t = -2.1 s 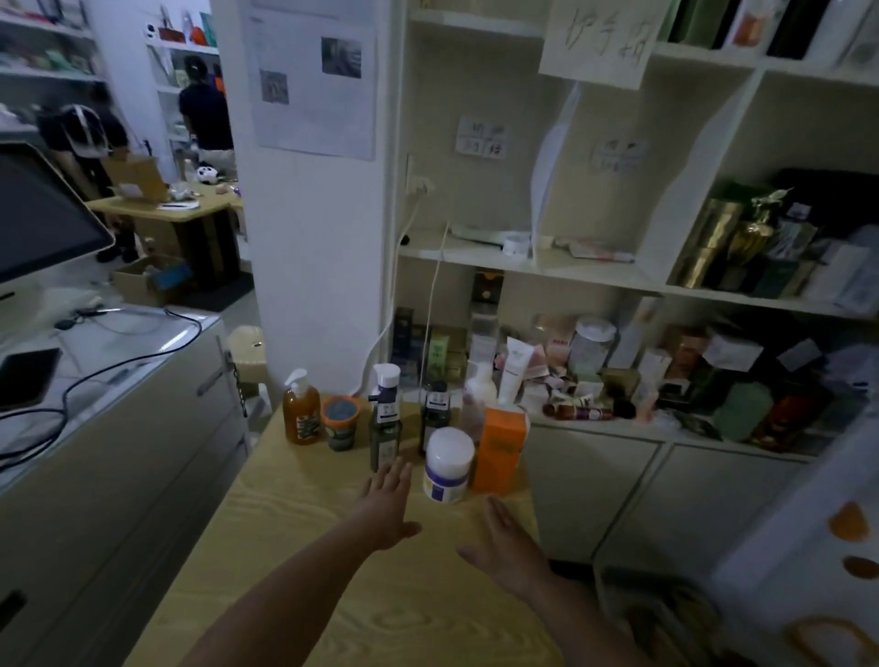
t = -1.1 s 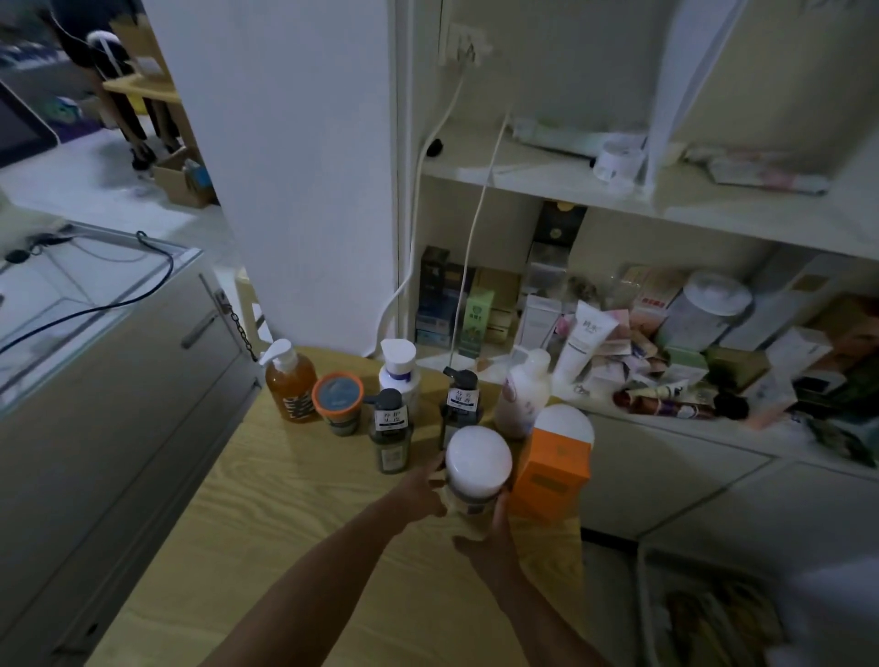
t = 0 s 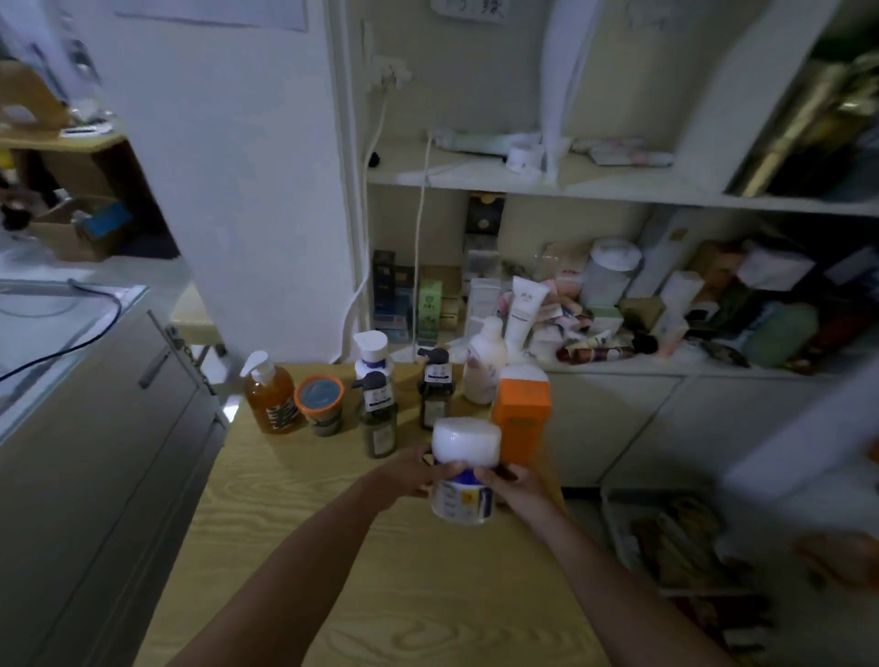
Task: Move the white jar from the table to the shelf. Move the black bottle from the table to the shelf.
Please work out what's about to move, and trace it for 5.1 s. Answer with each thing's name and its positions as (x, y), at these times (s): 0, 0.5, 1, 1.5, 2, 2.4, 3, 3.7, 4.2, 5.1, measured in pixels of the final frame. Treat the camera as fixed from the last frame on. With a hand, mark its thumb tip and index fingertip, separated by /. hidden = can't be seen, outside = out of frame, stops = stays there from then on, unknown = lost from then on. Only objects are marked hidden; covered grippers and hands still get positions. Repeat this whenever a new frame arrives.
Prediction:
white jar with blue label: (464, 470) (678, 624) outside hidden hidden hidden hidden hidden hidden hidden
left hand: (470, 465)/(462, 454) (713, 627)/(678, 603) unknown
right hand: (475, 469)/(480, 464) (711, 663)/(698, 647) outside unknown

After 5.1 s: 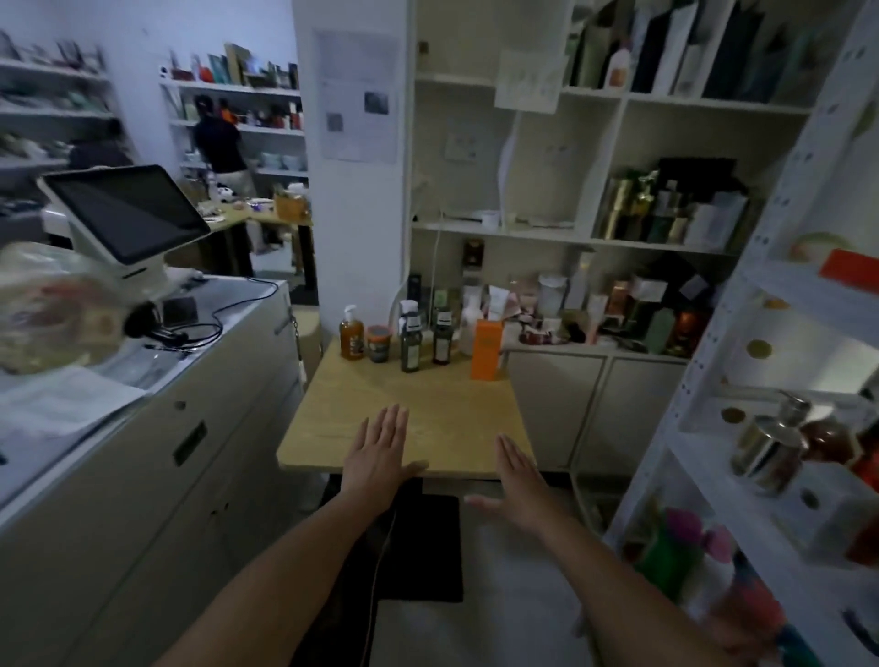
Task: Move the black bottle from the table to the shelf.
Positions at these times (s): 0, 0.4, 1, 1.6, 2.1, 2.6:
black pump bottle: (411, 344) (411, 344) (411, 344) (411, 343) (412, 352) (456, 358)
left hand: (422, 455)/(402, 402) (409, 407)/(378, 371) (405, 336)/(385, 308) (414, 339)/(405, 329) (413, 342)/(409, 333) (453, 343)/(455, 335)
right hand: (461, 494)/(496, 432) (434, 433)/(459, 389) (416, 352)/(441, 327) (414, 343)/(414, 333) (413, 345)/(411, 345) (450, 366)/(452, 358)

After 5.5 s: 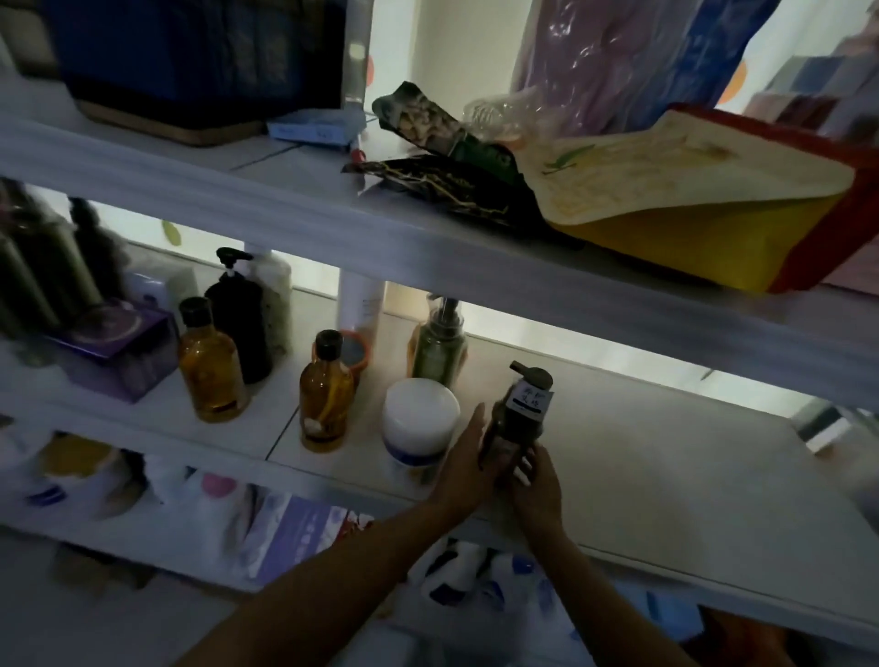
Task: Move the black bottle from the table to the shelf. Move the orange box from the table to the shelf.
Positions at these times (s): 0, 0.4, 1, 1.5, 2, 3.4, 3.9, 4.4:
black pump bottle: (516, 424) (513, 414) (516, 374) (512, 373) (513, 373) hidden hidden hidden
left hand: (509, 454)/(485, 407) (511, 463)/(481, 427) (523, 408)/(493, 380) (507, 410)/(484, 373) (505, 446)/(483, 400) outside unknown
right hand: (500, 472)/(518, 439) (516, 469)/(524, 445) (524, 406)/(517, 401) (522, 402)/(518, 392) (503, 435)/(516, 406) outside outside outside

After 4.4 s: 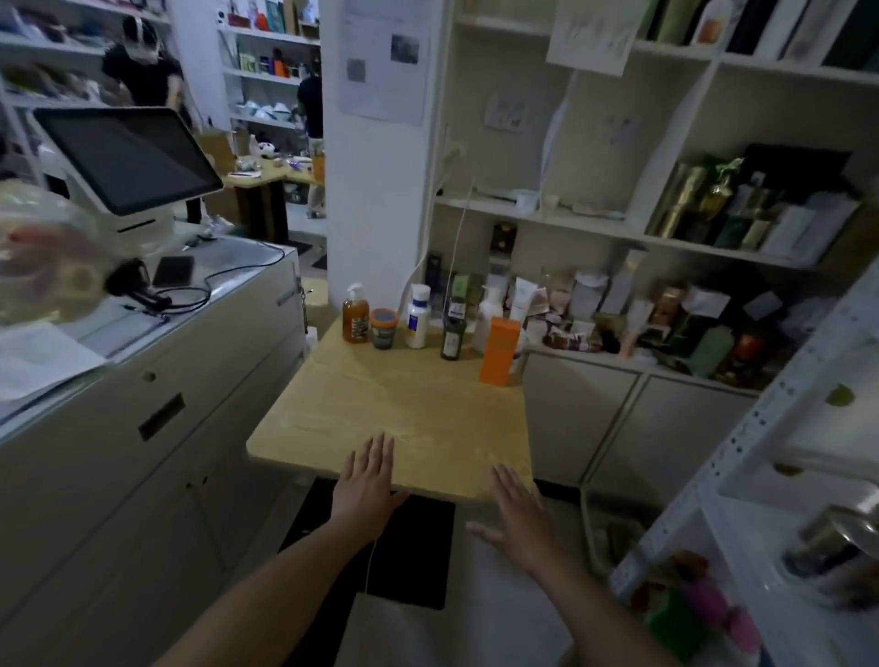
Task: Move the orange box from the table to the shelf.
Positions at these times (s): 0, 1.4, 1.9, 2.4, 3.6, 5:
orange box: (500, 351) (501, 343) (498, 350) (491, 369) outside hidden
left hand: (414, 480)/(387, 432) (495, 351)/(489, 339) (493, 357)/(489, 342) (485, 375)/(486, 356) outside unknown
right hand: (468, 521)/(489, 461) (505, 356)/(507, 351) (503, 374)/(501, 359) (498, 383)/(498, 384) outside unknown

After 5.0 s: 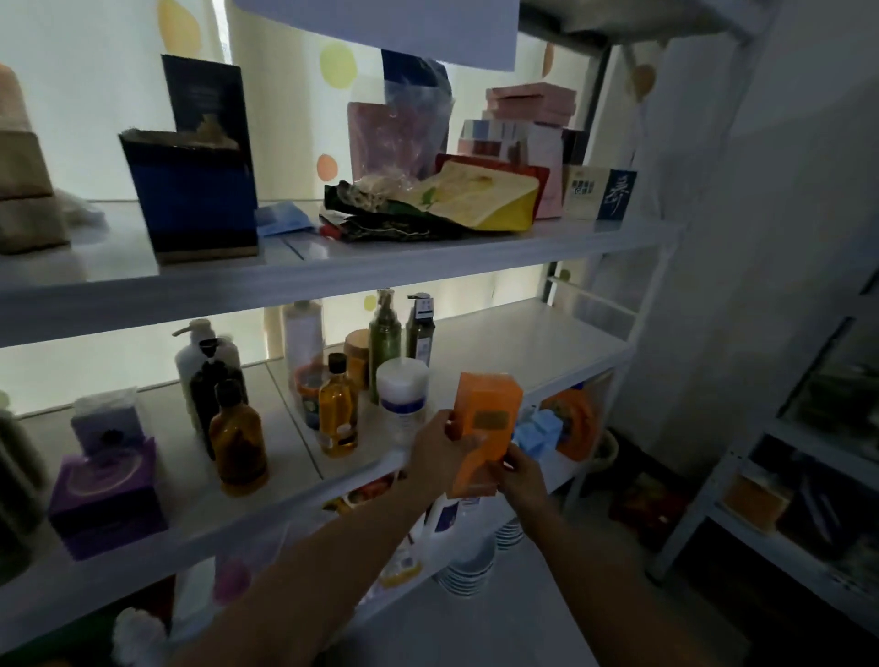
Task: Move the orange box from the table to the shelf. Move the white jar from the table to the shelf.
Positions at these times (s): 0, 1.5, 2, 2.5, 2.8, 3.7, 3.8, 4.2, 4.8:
orange box: (483, 432) hidden hidden (442, 349) (442, 349) hidden hidden hidden hidden

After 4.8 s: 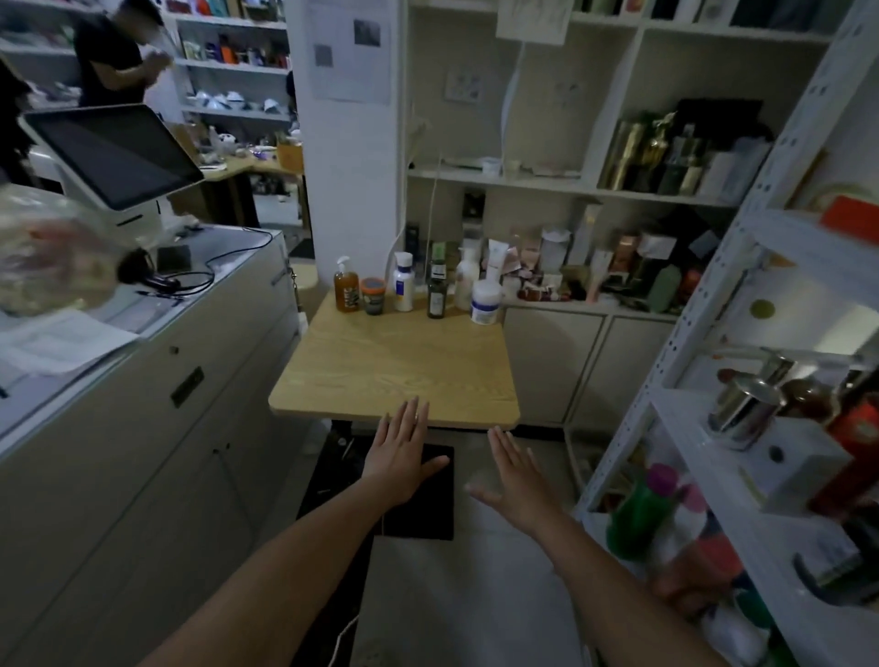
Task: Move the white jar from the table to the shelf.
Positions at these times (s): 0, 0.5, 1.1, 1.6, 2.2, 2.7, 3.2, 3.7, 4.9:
white jar with blue label: (485, 303) (485, 303) (485, 303) (485, 303) (484, 300) (486, 303) (502, 311) (576, 362) outside
left hand: (448, 452)/(423, 397) (423, 348)/(404, 312) (443, 312)/(433, 281) (476, 292)/(466, 267) (491, 298)/(470, 290) (494, 293)/(479, 290) (508, 303)/(500, 301) (563, 346)/(593, 349) outside
right hand: (468, 483)/(491, 426) (438, 352)/(465, 321) (453, 316)/(477, 298) (478, 296)/(498, 280) (485, 315)/(490, 304) (483, 312)/(491, 305) (493, 313)/(504, 309) (564, 370)/(592, 364) outside

